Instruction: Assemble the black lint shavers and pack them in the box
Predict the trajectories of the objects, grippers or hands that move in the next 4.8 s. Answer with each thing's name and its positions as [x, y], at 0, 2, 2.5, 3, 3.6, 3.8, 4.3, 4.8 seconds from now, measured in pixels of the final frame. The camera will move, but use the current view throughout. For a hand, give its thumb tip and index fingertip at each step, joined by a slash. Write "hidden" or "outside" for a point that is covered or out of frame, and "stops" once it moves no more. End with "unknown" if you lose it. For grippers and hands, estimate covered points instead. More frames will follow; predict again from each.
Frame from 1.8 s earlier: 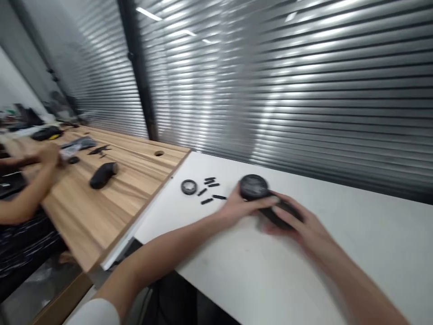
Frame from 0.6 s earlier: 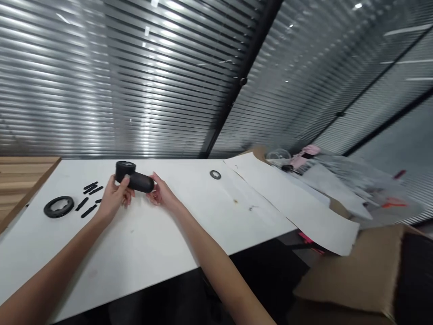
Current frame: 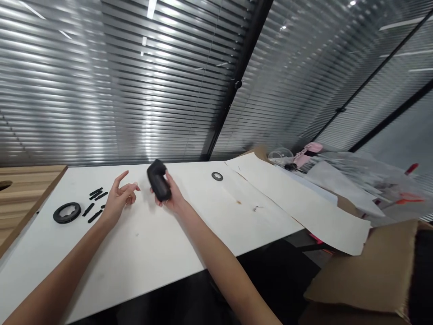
black lint shaver with bare mesh head: hidden hidden hidden hidden outside outside outside [119, 217]

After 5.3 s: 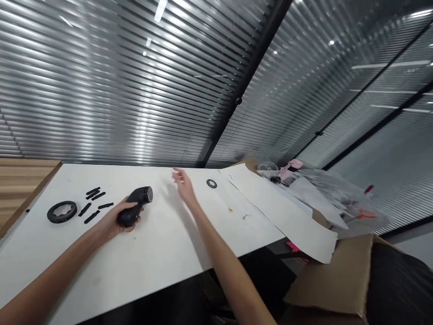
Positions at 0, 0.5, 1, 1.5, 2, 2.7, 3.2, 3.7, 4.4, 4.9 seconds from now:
black lint shaver with bare mesh head: [134, 206] [123, 201] [124, 196] [124, 191] [131, 195] [137, 193] [134, 194] hidden hidden hidden
small dark notched ring: [212, 183] [210, 182] [147, 187] [142, 191] [150, 198] [141, 196] [141, 194] [141, 249] [134, 253] [129, 259]
left hand: [139, 202]/[139, 200] [130, 191]/[138, 197] [129, 191]/[139, 197] [128, 185]/[140, 203] [133, 190]/[146, 199] [128, 191]/[134, 203] [126, 195]/[133, 203] [93, 253]/[123, 279] unknown
right hand: [172, 173]/[171, 170] [207, 180]/[210, 183] [152, 182]/[155, 187] [143, 193]/[138, 185] [145, 185]/[153, 197] [139, 204]/[138, 189] [137, 207]/[135, 190] [133, 275]/[126, 235] [144, 267]/[139, 231] [145, 263]/[131, 231]

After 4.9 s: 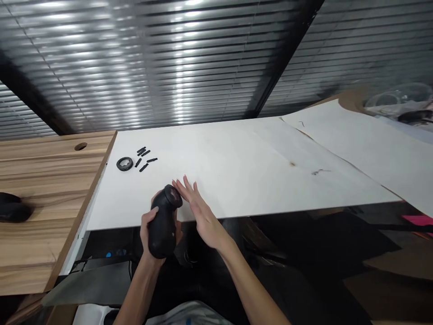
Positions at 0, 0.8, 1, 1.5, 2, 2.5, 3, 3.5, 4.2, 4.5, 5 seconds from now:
black lint shaver with bare mesh head: [163, 221] [157, 218] [152, 219] [160, 222] [161, 226] [162, 230] [154, 230] [151, 235] [157, 236] [151, 234] [162, 239]
small dark notched ring: [174, 195] [170, 190] [164, 193] [172, 196] [176, 200] [173, 201] [170, 206] [167, 208] [174, 212] [165, 207] [178, 214]
left hand: [159, 206]/[171, 206] [151, 201]/[165, 210] [149, 201]/[164, 212] [159, 211]/[166, 213] [158, 209]/[175, 223] [157, 213]/[172, 221] [152, 211]/[171, 216] [146, 214]/[170, 216] [152, 217]/[172, 227] [146, 216]/[167, 221] [157, 219]/[177, 229]
right hand: [186, 198]/[173, 176] [172, 220]/[152, 191] [170, 209]/[154, 186] [176, 210]/[175, 178] [190, 213]/[183, 178] [182, 235]/[174, 192] [188, 226]/[173, 200] [192, 248]/[179, 207] [185, 233]/[177, 195] [188, 251]/[181, 209] [193, 231]/[188, 192]

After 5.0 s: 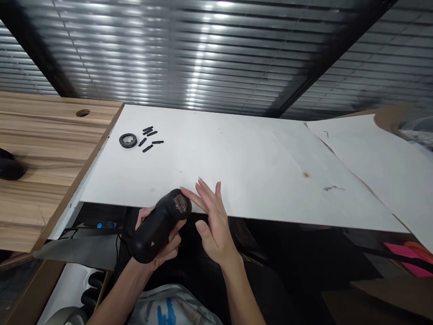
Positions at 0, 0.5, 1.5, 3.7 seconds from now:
small dark notched ring: [181, 204] [183, 205] [187, 207] [316, 168]
left hand: [156, 204]/[175, 219] [155, 205]/[173, 222] [161, 206]/[180, 223] [155, 210]/[150, 187]
right hand: [194, 225]/[196, 183] [196, 230]/[197, 185] [208, 229]/[204, 188] [311, 170]/[317, 165]

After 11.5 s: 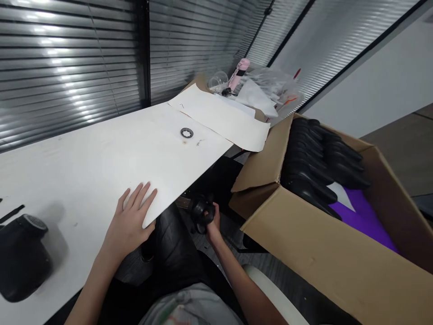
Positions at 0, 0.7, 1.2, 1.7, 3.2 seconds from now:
bunch of black ring caps: [203, 212] [217, 127] [193, 116] [194, 122] [172, 132]
left hand: [150, 214]/[158, 190] [149, 213]/[157, 190] [159, 215]/[161, 191] [152, 214]/[159, 191] [159, 220]/[155, 207]
right hand: [203, 209]/[207, 204] [223, 116]/[221, 127] [197, 109]/[202, 107] [198, 117]/[204, 114] unknown

